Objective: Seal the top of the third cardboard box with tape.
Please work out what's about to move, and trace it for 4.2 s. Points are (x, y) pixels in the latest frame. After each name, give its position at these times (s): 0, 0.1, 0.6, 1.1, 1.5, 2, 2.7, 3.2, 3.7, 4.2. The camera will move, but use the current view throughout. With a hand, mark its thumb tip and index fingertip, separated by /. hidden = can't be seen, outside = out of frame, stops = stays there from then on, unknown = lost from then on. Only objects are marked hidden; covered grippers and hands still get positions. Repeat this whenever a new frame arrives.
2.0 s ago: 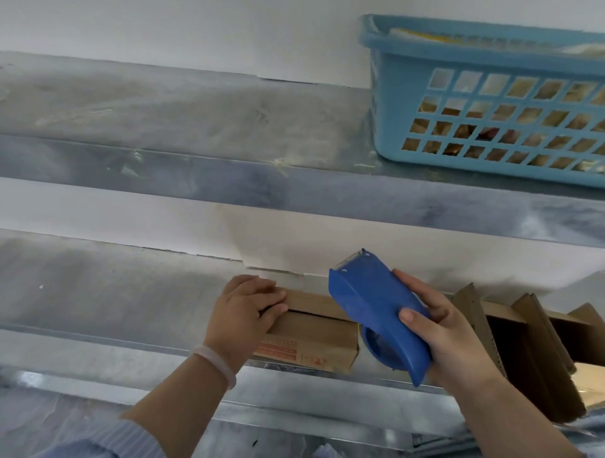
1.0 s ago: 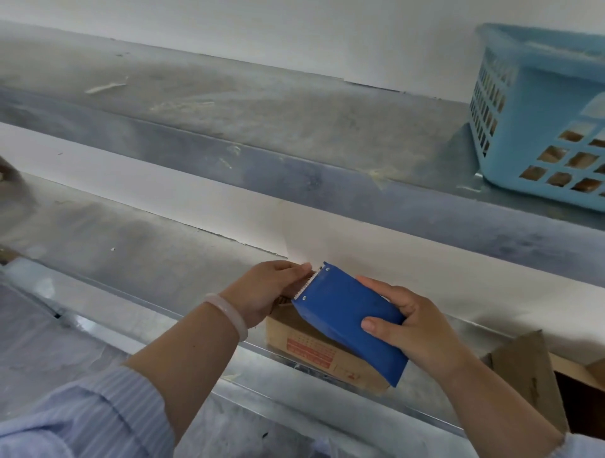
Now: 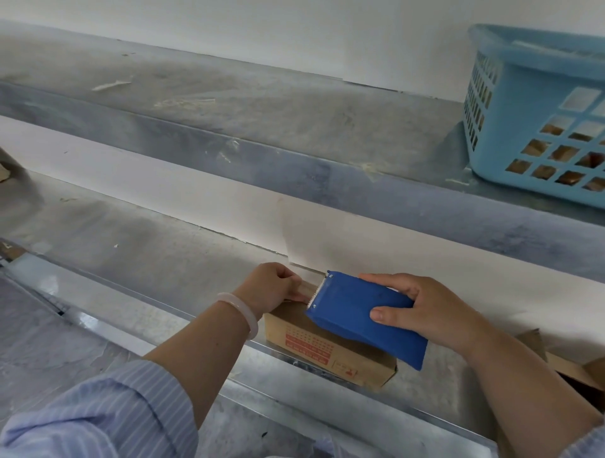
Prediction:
small cardboard box with red print: (326, 345) (326, 345) (326, 345) (326, 345) (326, 345) (326, 345) (326, 347) (331, 335) (337, 340) (339, 341)
blue tape dispenser with yellowish roll: (367, 316) (369, 318) (364, 319) (375, 325) (361, 322) (359, 321) (359, 323) (406, 340) stops
left hand: (300, 273)/(301, 282) (300, 272)/(301, 280) (295, 271)/(297, 281) (281, 276)/(282, 282) (266, 274)/(268, 280) (274, 288)/(277, 293) (292, 274)/(288, 266) (291, 275)/(288, 267) (328, 295)/(329, 267) (334, 331)/(336, 288)
right hand: (368, 312)/(359, 272) (374, 313)/(362, 273) (364, 316)/(356, 275) (376, 323)/(365, 280) (356, 318)/(350, 278) (354, 316)/(346, 280) (353, 318)/(354, 288) (401, 331)/(392, 296) (400, 334)/(392, 300) (405, 333)/(395, 299)

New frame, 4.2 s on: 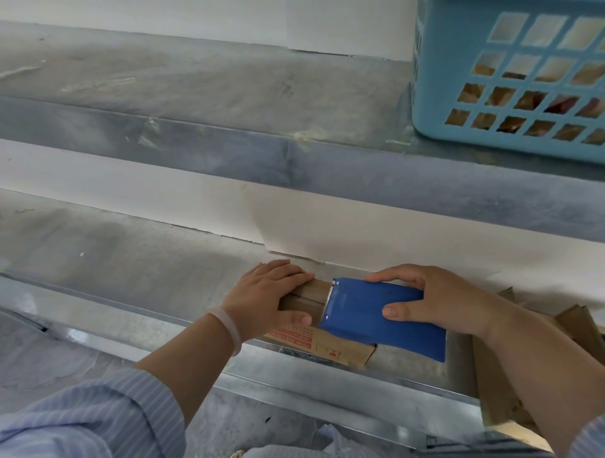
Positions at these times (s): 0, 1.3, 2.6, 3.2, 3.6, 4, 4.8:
small cardboard box with red print: (312, 324) (312, 317) (286, 300) (285, 299) (284, 298) (283, 299) (254, 292)
blue tape dispenser with yellowish roll: (383, 316) (430, 333) (424, 351) (402, 351) (386, 353) (420, 306) (388, 317)
left hand: (311, 314)/(312, 271) (313, 312)/(327, 281) (342, 293)/(330, 262) (342, 293)/(331, 263) (342, 292)/(330, 263) (331, 277)/(317, 252) (295, 276)/(294, 245)
right hand: (378, 308)/(366, 275) (430, 327)/(408, 290) (425, 347)/(407, 305) (381, 338)/(377, 305) (371, 333)/(369, 306) (415, 335)/(393, 285) (369, 356)/(373, 320)

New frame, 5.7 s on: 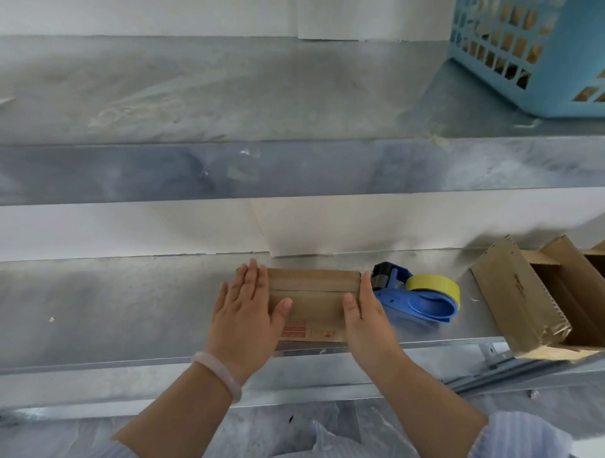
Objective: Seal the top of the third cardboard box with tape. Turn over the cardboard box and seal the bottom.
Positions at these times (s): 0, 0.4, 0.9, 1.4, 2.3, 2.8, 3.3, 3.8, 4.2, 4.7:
small cardboard box with red print: (304, 304) (301, 304) (303, 305) (294, 305) (295, 304) (293, 307) (318, 296) stops
blue tape dispenser with yellowish roll: (416, 294) (416, 294) (416, 294) (416, 294) (416, 294) (416, 294) (416, 294) (422, 298) (427, 305) (458, 294)
left hand: (288, 300)/(260, 259) (283, 274)/(248, 252) (255, 277)/(254, 256) (277, 315)/(286, 294) (248, 322)/(243, 277) (265, 367)/(261, 324) (321, 353)/(315, 313) (415, 326)/(421, 297) (432, 309)/(424, 313) (440, 307)/(452, 303)
right hand: (347, 290)/(366, 268) (323, 270)/(356, 275) (343, 274)/(352, 269) (302, 316)/(302, 290) (325, 298)/(349, 270) (317, 296)/(337, 265) (401, 298)/(410, 258) (432, 318)/(445, 285) (433, 332)/(434, 293) (475, 303)/(452, 294)

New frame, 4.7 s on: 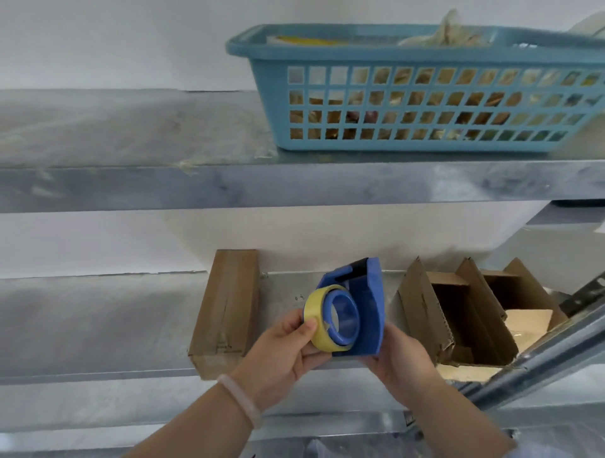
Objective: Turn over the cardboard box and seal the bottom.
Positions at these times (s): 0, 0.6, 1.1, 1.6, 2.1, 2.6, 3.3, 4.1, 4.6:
blue tape dispenser with yellowish roll: (348, 310) (335, 305) (313, 365) (316, 365) (328, 361) (297, 366) (322, 363) (301, 379) (350, 290)
left hand: (316, 320)/(333, 317) (314, 355)/(329, 350) (255, 325)/(275, 330) (212, 321)/(217, 332) (167, 339)/(172, 342) (188, 345)/(190, 347) (244, 330)/(254, 298) (243, 327)/(247, 291) (240, 319)/(246, 289)
right hand: (373, 320)/(357, 312) (358, 294)/(337, 277) (322, 365)/(304, 324) (327, 380)/(302, 329) (328, 373)/(311, 329) (295, 377)/(282, 338) (320, 373)/(305, 335) (279, 360)/(278, 344) (360, 320)/(327, 278)

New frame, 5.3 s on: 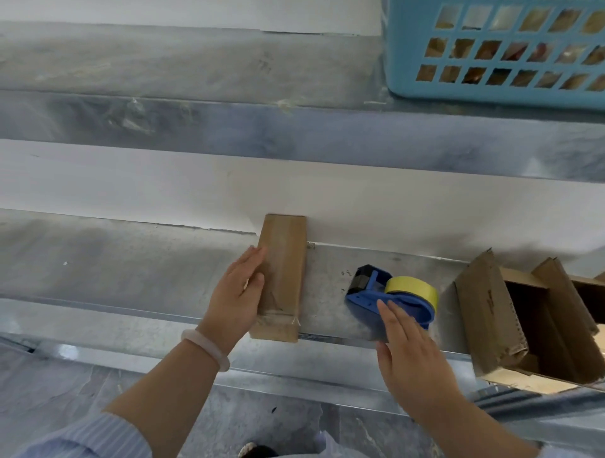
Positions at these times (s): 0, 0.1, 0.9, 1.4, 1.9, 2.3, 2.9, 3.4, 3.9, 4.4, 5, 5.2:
small cardboard box with red print: (280, 276) (280, 276) (278, 271) (276, 271) (278, 270) (279, 273) (279, 273) (271, 288) (282, 290) (298, 281) stops
left hand: (257, 272)/(266, 245) (249, 270)/(244, 246) (260, 293)/(252, 265) (268, 312)/(266, 274) (269, 295)/(252, 266) (253, 293)/(250, 267) (245, 287)/(256, 269) (272, 328)/(248, 255) (249, 295)/(261, 248) (293, 326)/(281, 266) (313, 311)/(308, 255) (393, 325)/(397, 288)
right hand: (375, 339)/(380, 297) (354, 335)/(364, 294) (286, 294)/(301, 276) (282, 314)/(285, 277) (272, 301)/(301, 270) (294, 301)/(306, 276) (294, 289)/(304, 271) (286, 316)/(286, 289) (303, 314)/(309, 258) (316, 312)/(321, 278) (392, 326)/(406, 301) (390, 329)/(397, 304)

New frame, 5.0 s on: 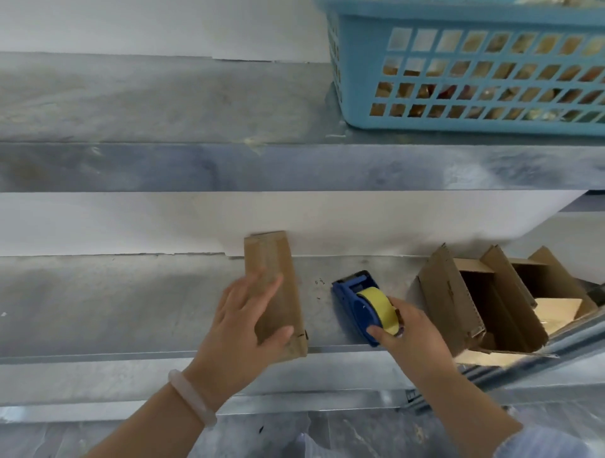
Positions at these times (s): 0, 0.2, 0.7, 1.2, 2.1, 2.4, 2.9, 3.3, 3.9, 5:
blue tape dispenser with yellowish roll: (366, 308) (369, 311) (365, 316) (389, 300) (368, 355) (359, 358) (380, 356) (388, 342) (363, 337) (351, 348)
left hand: (293, 327)/(282, 273) (369, 329)/(368, 293) (360, 321)/(357, 322) (354, 321)/(374, 312) (304, 323)/(316, 326) (296, 341)/(313, 317) (254, 327)/(253, 317) (230, 334)/(226, 322) (253, 342)/(234, 317) (295, 315)/(298, 281)
right hand: (367, 327)/(378, 301) (366, 331)/(370, 306) (406, 340)/(399, 318) (414, 302)/(378, 298) (388, 375)/(350, 310) (375, 385)/(340, 322) (395, 385)/(356, 321) (397, 363)/(359, 310) (358, 351)/(335, 307) (328, 353)/(311, 304)

